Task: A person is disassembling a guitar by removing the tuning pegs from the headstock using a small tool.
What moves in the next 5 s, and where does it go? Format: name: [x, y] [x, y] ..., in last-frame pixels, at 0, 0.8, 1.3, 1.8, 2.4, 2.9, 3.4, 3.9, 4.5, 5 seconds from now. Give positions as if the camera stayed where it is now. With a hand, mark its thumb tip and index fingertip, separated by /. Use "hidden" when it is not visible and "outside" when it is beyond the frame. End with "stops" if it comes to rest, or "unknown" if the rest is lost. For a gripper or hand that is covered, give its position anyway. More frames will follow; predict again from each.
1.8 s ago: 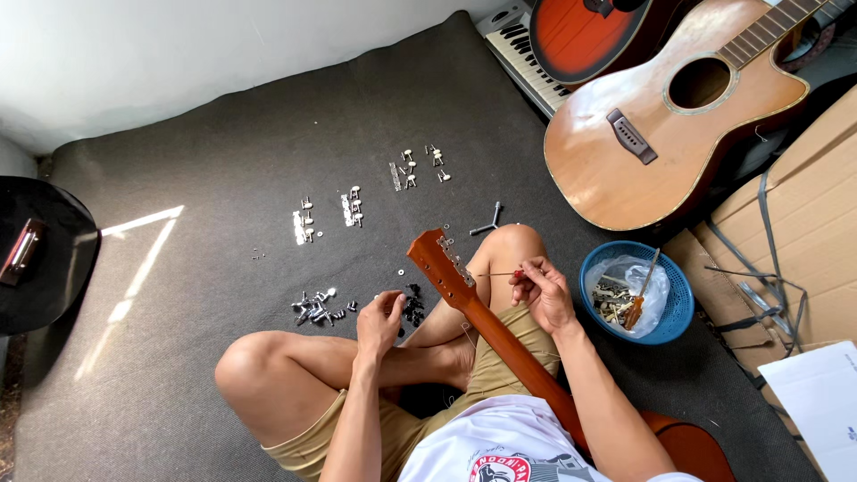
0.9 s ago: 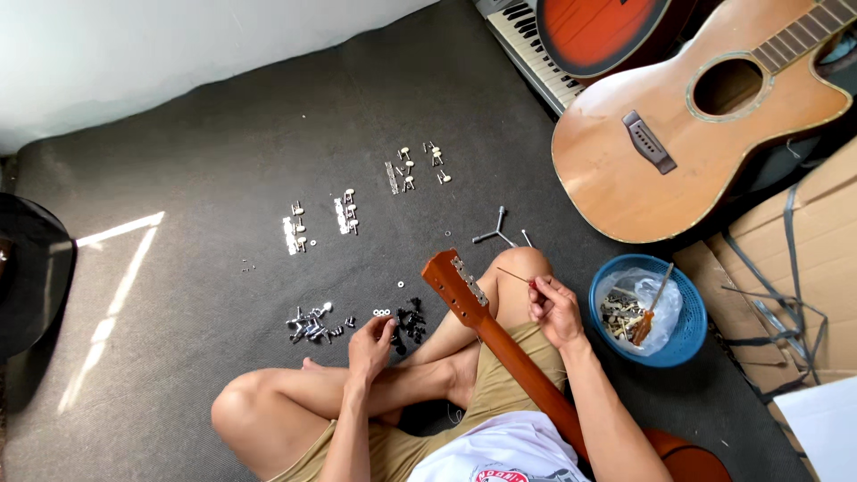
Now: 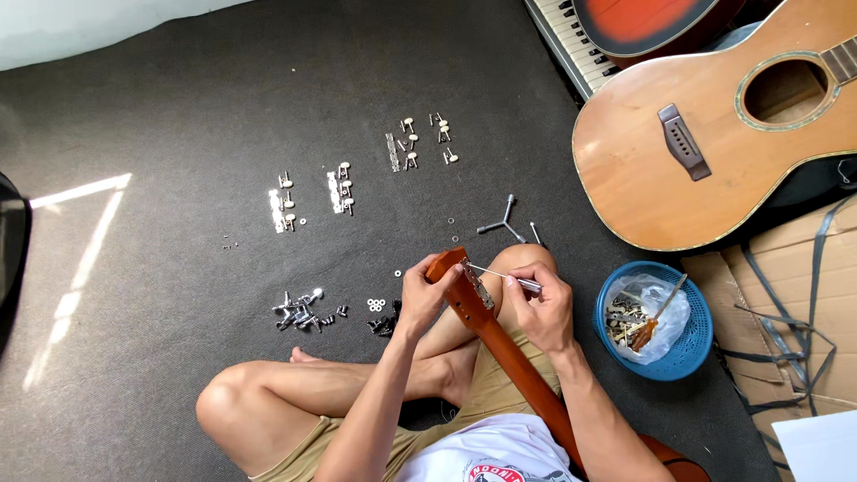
small red-handled screwdriver: [509, 278] [495, 277] [481, 278] [482, 269] [474, 278] [479, 276] [480, 275] [478, 281] [477, 283] [485, 279]
reddish-brown guitar: [533, 384] [529, 384] [531, 379] [538, 378] [537, 379] [529, 378] [516, 363] [511, 363] [517, 372] [520, 374]
right hand: [508, 279]/[506, 276] [497, 273]/[495, 268] [481, 278]/[482, 275] [487, 267]/[482, 269] [485, 288]/[491, 286] [487, 281]/[484, 277] [485, 272]/[493, 273] [489, 274]/[483, 268] [488, 287]/[486, 279] [493, 279]/[492, 285]

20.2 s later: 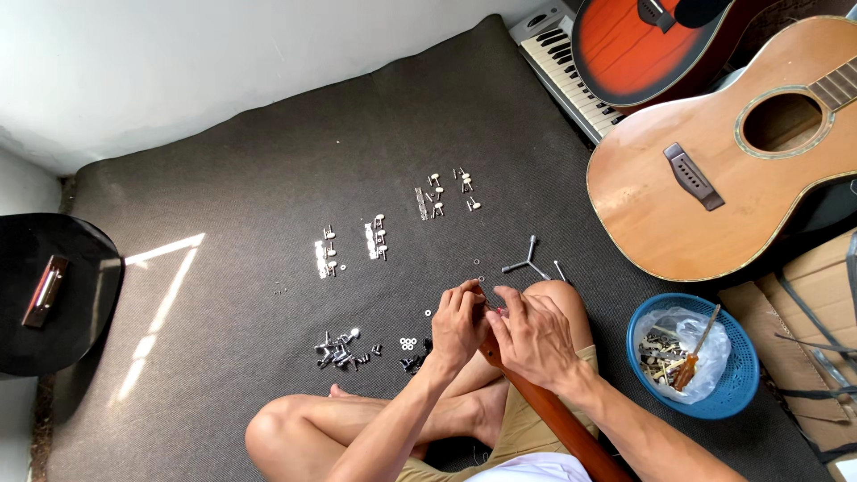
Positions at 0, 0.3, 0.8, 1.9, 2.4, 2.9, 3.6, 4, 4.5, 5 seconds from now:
reddish-brown guitar: [552, 408] [551, 407] [550, 409] [549, 409] [551, 408] [551, 407] [541, 396] [512, 370] [494, 342] [497, 348]

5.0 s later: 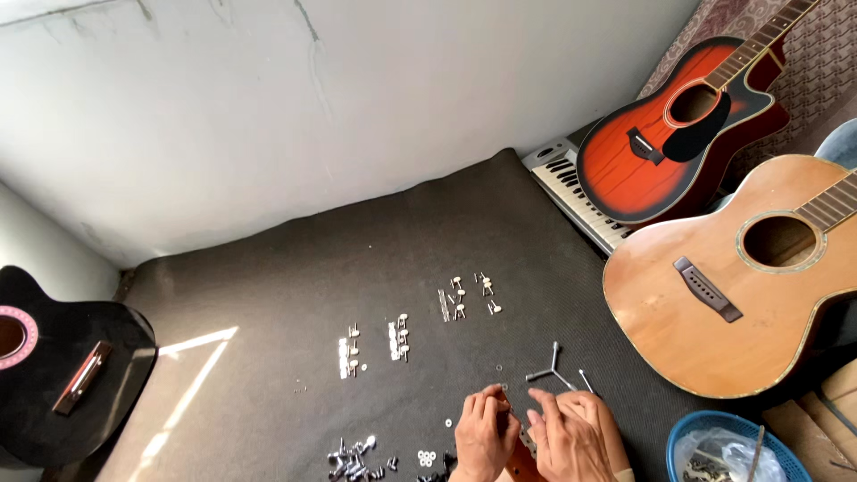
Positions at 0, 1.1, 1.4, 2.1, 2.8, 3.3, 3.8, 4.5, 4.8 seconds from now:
small red-handled screwdriver: [526, 416] [521, 420] [523, 416] [524, 417] [560, 414] [575, 394] [574, 383] [569, 377] [565, 374]
reddish-brown guitar: [522, 465] [519, 463] outside outside outside outside stops
left hand: [507, 414]/[502, 409] [507, 414]/[503, 411] [509, 412]/[502, 407] [506, 413]/[504, 409] [508, 408]/[504, 405] [490, 394]/[490, 392] [455, 380]/[455, 378] [485, 328]/[482, 328] [486, 321]/[482, 323]
right hand: [529, 417]/[530, 392] [530, 418]/[524, 391] [530, 421]/[523, 395] [522, 418]/[522, 410] [565, 414]/[559, 409] [586, 392]/[568, 390] [576, 384]/[577, 390] [571, 377]/[569, 383] [568, 373]/[564, 379]

